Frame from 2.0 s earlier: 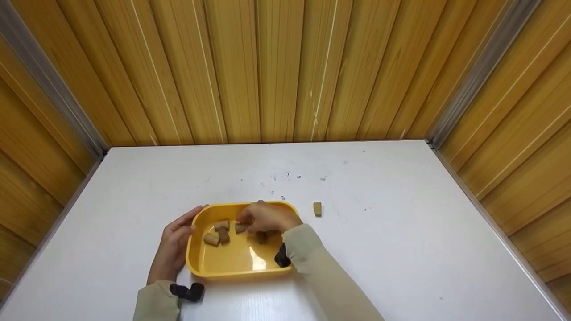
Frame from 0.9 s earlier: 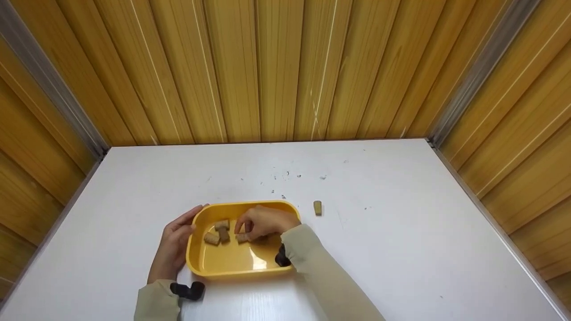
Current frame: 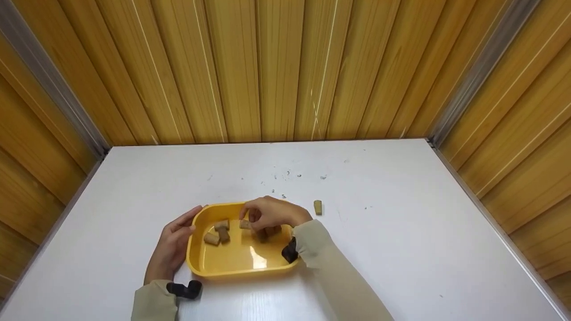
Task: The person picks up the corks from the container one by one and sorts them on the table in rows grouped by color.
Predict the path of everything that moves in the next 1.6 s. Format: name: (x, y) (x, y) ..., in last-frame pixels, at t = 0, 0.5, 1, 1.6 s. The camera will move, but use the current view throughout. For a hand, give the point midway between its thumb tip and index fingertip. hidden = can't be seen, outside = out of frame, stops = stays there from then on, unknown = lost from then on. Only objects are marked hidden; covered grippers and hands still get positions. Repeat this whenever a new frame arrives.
light tan cork: (245, 225) (252, 213) (264, 205) (278, 196)
right hand: (250, 228) (257, 217) (271, 209) (285, 201)

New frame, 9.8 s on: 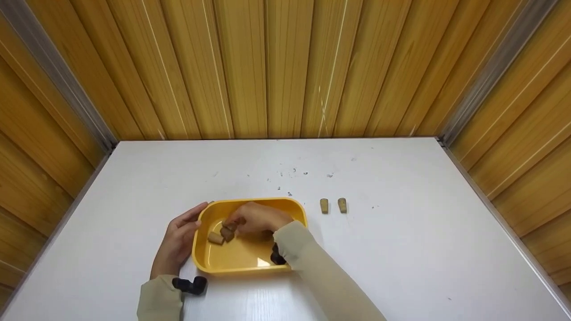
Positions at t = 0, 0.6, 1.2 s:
light tan cork: (229, 226) (236, 233) (240, 234)
right hand: (236, 234) (242, 240) (248, 237)

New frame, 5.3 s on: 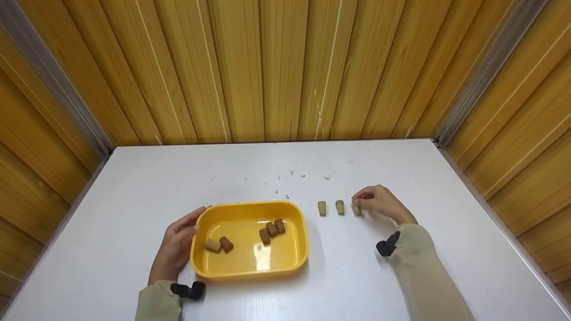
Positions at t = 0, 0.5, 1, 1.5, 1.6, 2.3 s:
right hand: (359, 203) (359, 203) (359, 202) (360, 200) (360, 199) (339, 193)

